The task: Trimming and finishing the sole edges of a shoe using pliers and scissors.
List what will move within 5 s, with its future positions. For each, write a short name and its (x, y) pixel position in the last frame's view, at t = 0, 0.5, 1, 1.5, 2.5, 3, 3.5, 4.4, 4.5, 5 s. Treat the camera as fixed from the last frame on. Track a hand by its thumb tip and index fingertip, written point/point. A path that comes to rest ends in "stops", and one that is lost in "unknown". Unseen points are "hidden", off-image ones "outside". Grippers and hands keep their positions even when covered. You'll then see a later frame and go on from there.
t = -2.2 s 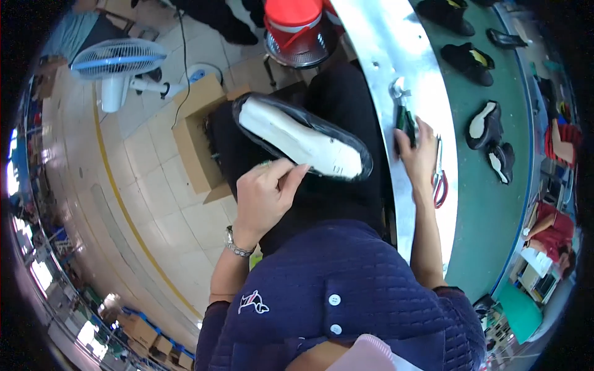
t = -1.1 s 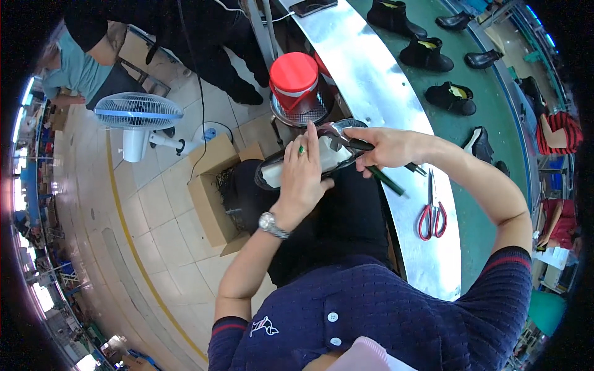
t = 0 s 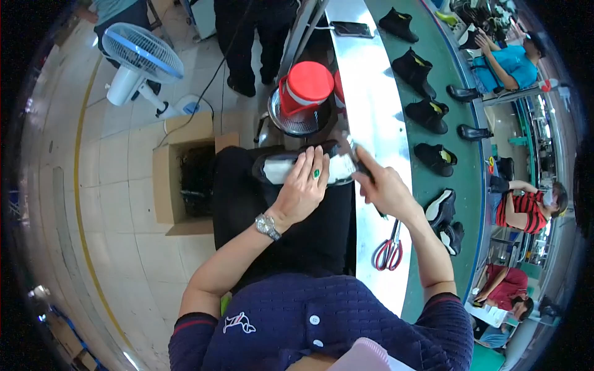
black ankle boot with white insole: (310, 167) (312, 163) (309, 161) (308, 162) (307, 153) (303, 154) (281, 199) (278, 195) (279, 194) (274, 199)
green-handled lasting pliers: (360, 167) (363, 161) (354, 147) (350, 155) (321, 147) (311, 151) (314, 197) (289, 214) (288, 212) (273, 159)
left hand: (320, 182)/(325, 155) (323, 178)/(327, 150) (323, 178)/(327, 151) (303, 173)/(308, 144) (286, 175)/(283, 140) (287, 179)/(284, 145) (281, 229)/(262, 202) (257, 182)/(266, 166) (263, 183)/(267, 165) (269, 187)/(263, 164)
right hand: (357, 174)/(362, 139) (359, 165)/(367, 137) (351, 172)/(354, 134) (349, 168)/(353, 128) (326, 170)/(326, 128) (318, 163)/(313, 126) (319, 214)/(309, 180) (313, 224)/(280, 202) (313, 223)/(279, 200) (299, 167)/(265, 141)

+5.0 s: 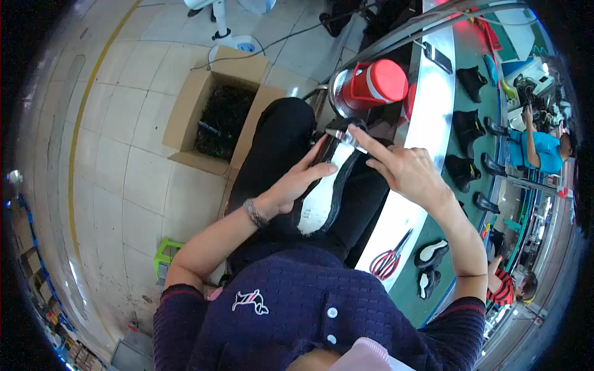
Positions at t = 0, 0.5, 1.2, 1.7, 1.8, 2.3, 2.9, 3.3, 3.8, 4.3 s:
black ankle boot with white insole: (327, 178) (328, 177) (328, 174) (330, 173) (331, 174) (327, 172) (322, 174) (307, 133) (303, 123) (312, 144)
green-handled lasting pliers: (355, 144) (344, 153) (335, 172) (328, 211) (329, 212) (322, 190) (326, 176) (295, 166) (297, 154) (280, 182)
left hand: (334, 166)/(327, 140) (332, 166)/(324, 142) (327, 185)/(321, 141) (302, 171)/(313, 155) (309, 179)/(314, 155) (315, 196)/(311, 154) (310, 197)/(308, 159) (271, 186)/(283, 171) (268, 156)/(282, 157) (276, 188)/(287, 174)
right hand: (372, 163)/(358, 125) (357, 175)/(351, 133) (347, 197)/(341, 154) (363, 222)/(319, 204) (361, 222)/(322, 205) (341, 208)/(320, 175) (335, 200)/(329, 157) (314, 193)/(295, 157) (304, 177)/(301, 143) (315, 206)/(297, 166)

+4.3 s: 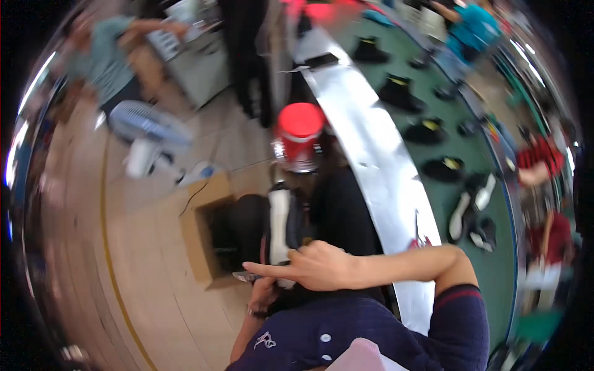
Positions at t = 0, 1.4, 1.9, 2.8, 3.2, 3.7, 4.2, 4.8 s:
black ankle boot with white insole: (282, 227) (288, 236) (296, 234) (299, 229) (311, 214) (322, 225) (333, 255) (301, 246)
green-handled lasting pliers: (252, 275) (317, 227) (308, 241) (300, 195) (378, 191) (378, 198) stops
left hand: (281, 275)/(282, 260) (279, 257)/(276, 245) (289, 257)/(279, 242) (301, 224)/(279, 204) (320, 253)/(280, 195) (327, 261)/(300, 202) (337, 247)/(323, 213) (293, 220)/(297, 213)
right hand: (294, 272)/(251, 259) (334, 248)/(317, 208) (326, 254)/(309, 222) (316, 210)/(297, 180) (374, 201)/(379, 176) (379, 214)/(380, 193) (327, 222)/(326, 219) (293, 203)/(289, 200)

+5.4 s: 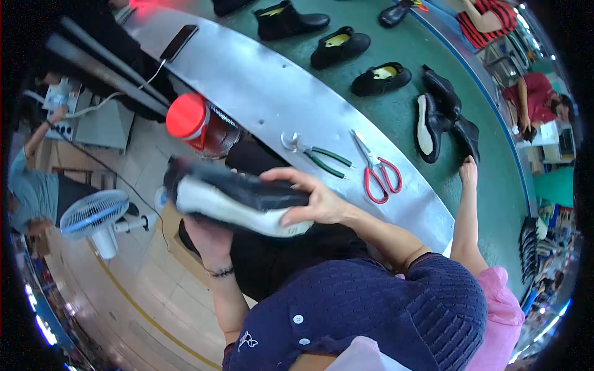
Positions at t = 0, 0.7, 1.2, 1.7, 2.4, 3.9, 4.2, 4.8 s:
black ankle boot with white insole: (239, 198) (459, 145) (460, 149) stops
green-handled lasting pliers: (314, 153) (314, 153) (314, 153) (314, 153) (314, 153) (217, 214) (166, 210) (193, 213)
black ankle boot with white insole: (381, 79) (381, 79) (387, 80) (318, 190) (211, 236) (218, 239) (224, 239) (216, 239)
left hand: (176, 199)/(205, 171) (221, 195)/(233, 178) (232, 215)/(241, 198) (297, 240)/(271, 174) (243, 272)/(224, 248) (192, 225)/(186, 215) (202, 229)/(189, 215) (195, 226)/(181, 216)
right hand: (286, 226)/(268, 174) (455, 146)/(467, 149) (373, 77)/(379, 78) (331, 111)/(345, 120) (319, 164)/(318, 137) (226, 220)/(211, 196) (194, 212)/(158, 194) (218, 213)/(185, 197)

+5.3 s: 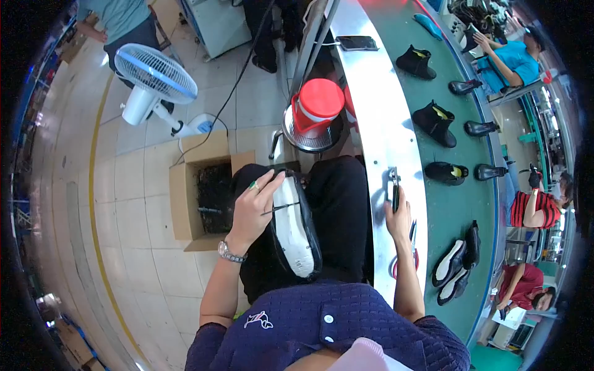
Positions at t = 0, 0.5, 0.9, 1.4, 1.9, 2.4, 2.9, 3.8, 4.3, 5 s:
green-handled lasting pliers: (394, 190) (391, 199) (391, 199) (391, 199) (391, 199) (391, 199) (391, 199) (391, 199) (394, 185) (378, 178)
black ankle boot with white insole: (295, 225) (287, 227) (288, 225) (289, 228) (290, 223) (294, 218) (294, 218) (334, 176) (336, 161) (326, 156)
red-handled scissors: (408, 254) (406, 256) (379, 241) (319, 255) (327, 253) (336, 243) (335, 240) (410, 248) stops
short black cord: (281, 208) (281, 208) (286, 202) (278, 208) (281, 202) (280, 205) (188, 195) hidden hidden hidden
left hand: (273, 193)/(285, 174) (271, 188)/(275, 172) (282, 206)/(278, 192) (283, 209)/(279, 211) (275, 201)/(275, 201) (270, 197)/(269, 202) (172, 203)/(171, 200) (345, 173)/(346, 154) (343, 139)/(328, 139) (337, 129)/(323, 136)
right hand: (388, 206)/(403, 188) (403, 261)/(413, 258) (381, 257)/(375, 246) (334, 246)/(316, 273) (327, 257)/(323, 278) (365, 241)/(316, 268) (341, 248)/(317, 264) (402, 228)/(412, 222) (389, 192)/(395, 184) (370, 182)/(366, 151)

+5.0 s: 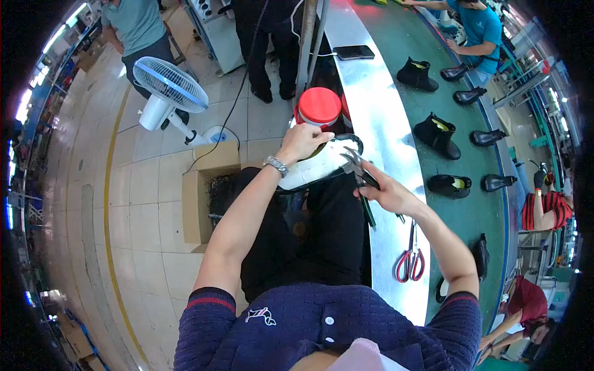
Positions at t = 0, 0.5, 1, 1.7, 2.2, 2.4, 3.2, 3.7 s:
green-handled lasting pliers: (367, 183) (362, 183) (350, 174) (358, 137) (344, 152) (339, 158) (344, 179) (334, 190)
left hand: (330, 139)/(319, 146) (327, 193)/(322, 152) (326, 194)/(325, 161) (328, 187)/(326, 159) (327, 185)/(323, 157) (329, 186)/(325, 159) (314, 171)/(313, 155) (309, 191)/(307, 157)
right hand: (363, 188)/(359, 158) (349, 190)/(347, 160) (357, 195)/(352, 166) (353, 158)/(359, 131) (349, 165)/(349, 136) (347, 169)/(348, 138) (345, 186)/(339, 161) (331, 198)/(328, 177)

